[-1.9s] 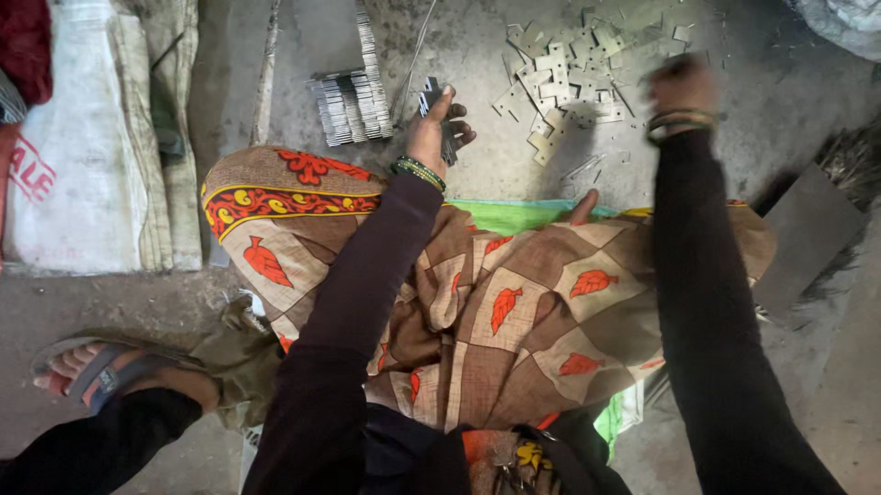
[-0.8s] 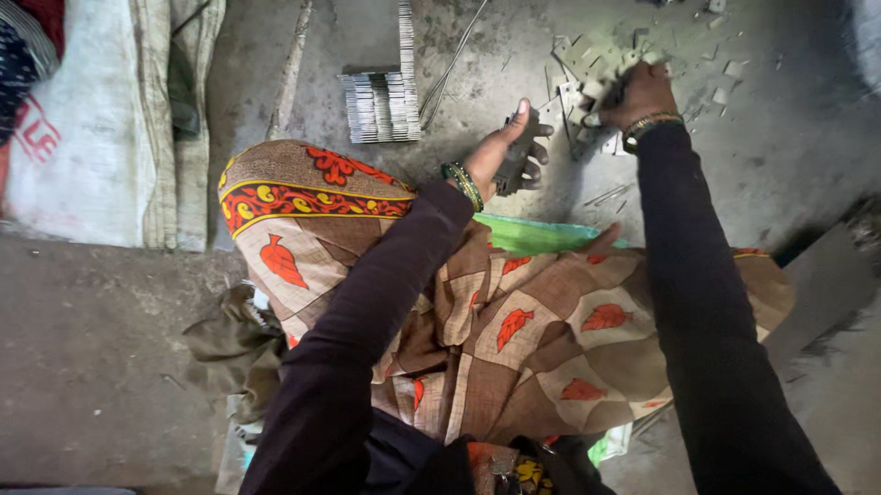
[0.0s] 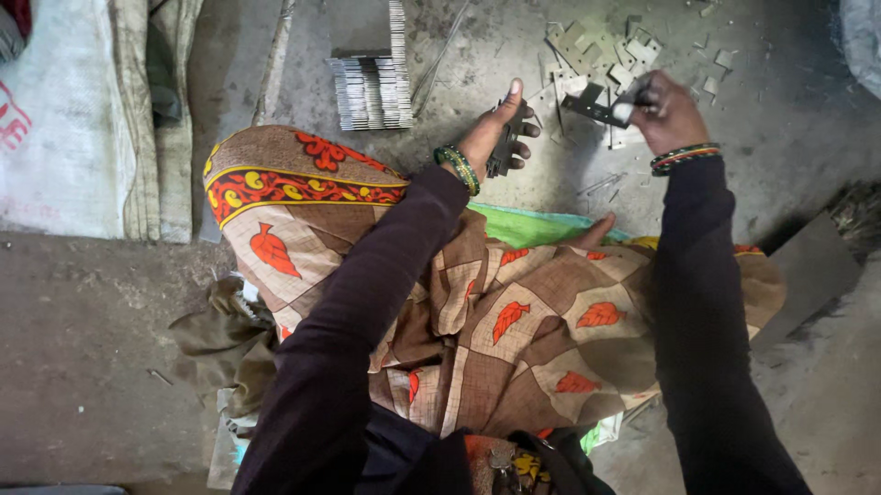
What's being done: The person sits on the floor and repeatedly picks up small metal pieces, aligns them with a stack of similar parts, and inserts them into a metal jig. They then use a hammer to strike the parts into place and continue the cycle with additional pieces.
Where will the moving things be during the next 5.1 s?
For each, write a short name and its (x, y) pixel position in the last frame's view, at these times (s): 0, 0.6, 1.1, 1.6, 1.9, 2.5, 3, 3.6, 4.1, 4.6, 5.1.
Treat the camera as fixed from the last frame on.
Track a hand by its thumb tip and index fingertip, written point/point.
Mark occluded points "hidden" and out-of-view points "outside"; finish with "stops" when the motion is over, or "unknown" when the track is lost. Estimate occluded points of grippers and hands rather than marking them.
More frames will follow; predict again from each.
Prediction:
stack of notched metal plates: (507, 135) (494, 125) (484, 111) (485, 113) (486, 109) (494, 113) (492, 111) (495, 127) (497, 132) (504, 132) (519, 121)
left hand: (517, 82)/(534, 117) (500, 76)/(521, 98) (489, 71)/(502, 85) (482, 62)/(500, 81) (486, 63)/(502, 80) (495, 70)/(506, 86) (506, 74)/(507, 93) (507, 91)/(515, 108) (512, 94)/(518, 112) (512, 83)/(529, 109) (523, 81)/(541, 106)
right hand: (626, 110)/(632, 93) (575, 110)/(583, 109) (569, 111)/(559, 84) (570, 124)/(566, 95) (574, 100)/(584, 88) (574, 92)/(583, 86) (553, 89)/(586, 82) (578, 162)/(606, 163) (566, 132)/(576, 121) (601, 109)/(607, 104) (613, 59)/(631, 49)

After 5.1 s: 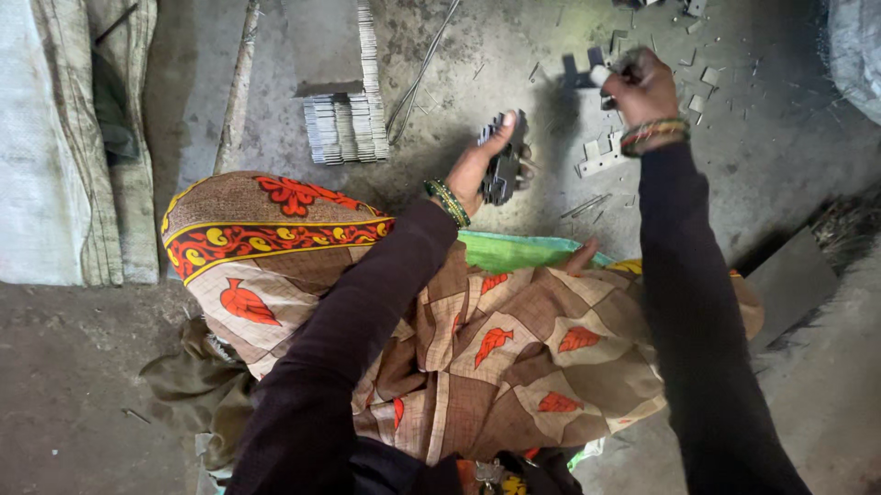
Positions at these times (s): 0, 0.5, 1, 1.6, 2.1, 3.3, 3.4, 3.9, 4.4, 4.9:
stack of notched metal plates: (502, 157) (487, 148) (492, 133) (473, 106) (490, 124) (488, 125) (493, 129) (492, 125) (500, 130) (491, 132)
left hand: (506, 118)/(525, 139) (490, 116)/(508, 118) (500, 114)/(508, 111) (479, 85)/(495, 80) (493, 99)/(506, 96) (490, 99)/(505, 99) (482, 99)/(502, 97) (458, 88)/(498, 85) (463, 87)/(518, 91) (505, 111)/(506, 105)
right hand: (598, 83)/(616, 72) (607, 179)/(603, 131) (578, 72)/(585, 51) (582, 51)/(575, 19) (610, 9)/outside (580, 95)/(585, 91) (600, 60)/(597, 47) (606, 68)/(620, 44) (642, 128)/(662, 123) (601, 89)/(607, 93)

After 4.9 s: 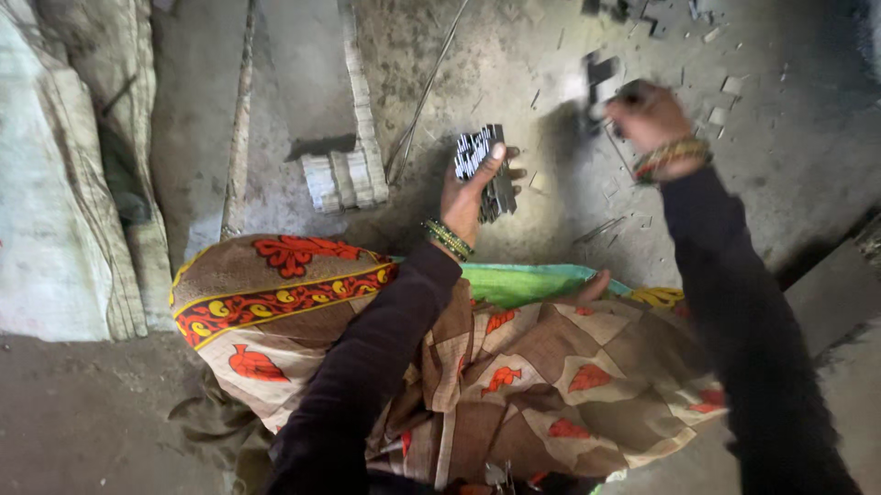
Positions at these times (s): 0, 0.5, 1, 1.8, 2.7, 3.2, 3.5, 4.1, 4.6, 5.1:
stack of notched metal plates: (486, 170) (485, 158) (483, 168) (476, 158) (476, 165) (461, 139) (437, 148) (438, 176) (478, 155) (504, 166)
left hand: (497, 151)/(500, 140) (489, 139)/(502, 132) (485, 148)/(497, 136) (469, 136)/(499, 130) (462, 140)/(491, 125) (439, 119)/(460, 98) (423, 127)/(439, 103) (422, 155)/(440, 134) (483, 163)/(461, 112) (487, 213)/(469, 149)
right hand: (603, 109)/(612, 111) outside (581, 147)/(587, 103) (582, 142)/(594, 108) (569, 155)/(572, 140) (586, 50)/outside (559, 135)/(574, 116) (676, 110)/(694, 106) (479, 215)/(479, 166) (514, 189)/(517, 128)

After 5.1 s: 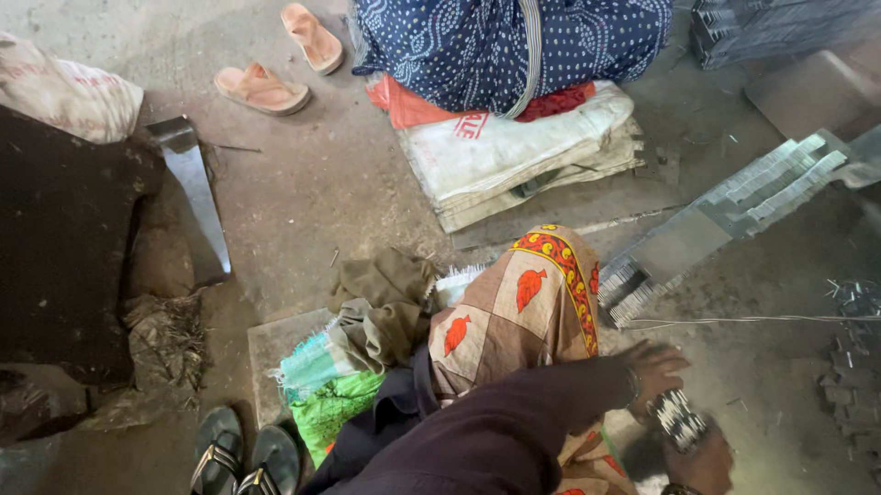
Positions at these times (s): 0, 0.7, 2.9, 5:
pile of loose metal plates: (856, 385) (856, 385) (822, 443) (752, 412)
left hand: (641, 424)/(679, 387) (632, 433)/(667, 385) (682, 434)/(714, 437) (674, 422)/(687, 417)
right hand: (663, 437)/(706, 416) (650, 442)/(716, 427) (842, 491)/outside (837, 415)/(852, 403)

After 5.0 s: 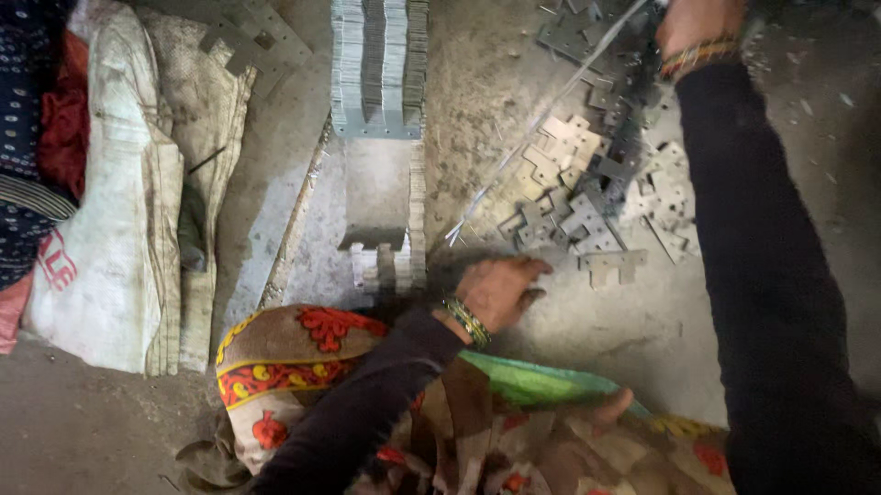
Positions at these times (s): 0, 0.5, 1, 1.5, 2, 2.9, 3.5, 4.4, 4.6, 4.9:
small stack of notched metal plates: hidden hidden hidden hidden hidden hidden (510, 273) (509, 281) (506, 280) (526, 300)
notched metal plate: hidden hidden (605, 283) (617, 282) (632, 294) (597, 270) (544, 232) hidden hidden hidden
pile of loose metal plates: (592, 179) (689, 310) stops
left hand: (536, 294)/(543, 271) (475, 407)/(485, 413) outside outside outside (484, 365)/(517, 339) (504, 244)/(532, 247) (517, 256)/(538, 252) (519, 257)/(537, 253) (516, 269)/(553, 270)
right hand: (677, 27)/outside (645, 261)/(654, 246) (616, 283)/(628, 260) (623, 284)/(626, 264) (640, 302)/(645, 280) (603, 271)/(612, 259) (583, 245)/(595, 223) (642, 253)/(654, 233) (600, 265)/(621, 249) (615, 250)/(632, 223)

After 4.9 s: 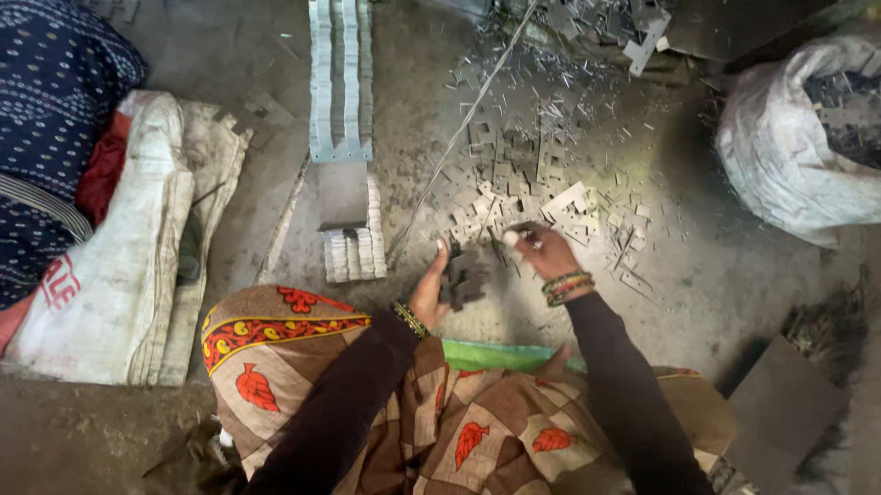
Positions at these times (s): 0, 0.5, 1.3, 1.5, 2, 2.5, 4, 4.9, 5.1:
small stack of notched metal plates: (454, 279) (450, 274) (449, 276) (448, 279) (446, 281) (456, 274) (433, 276) (430, 264) (431, 272)
large metal offcut: (564, 202) (564, 202) (834, 148) hidden hidden hidden hidden hidden hidden
left hand: (440, 249)/(472, 258) (442, 245)/(469, 256) (443, 247)/(467, 257) (442, 248)/(465, 257) (444, 250)/(468, 258) (462, 257)/(474, 265) (428, 245)/(444, 251) (415, 238)/(443, 243) (413, 241)/(443, 246)
right hand: (516, 246)/(527, 231) (525, 238)/(523, 224) (649, 217)/(653, 209) (604, 214)/(618, 202) (555, 234)/(555, 225) (569, 242)/(573, 233) (534, 278)/(542, 261) (515, 270)/(518, 235) (538, 265)/(537, 237)

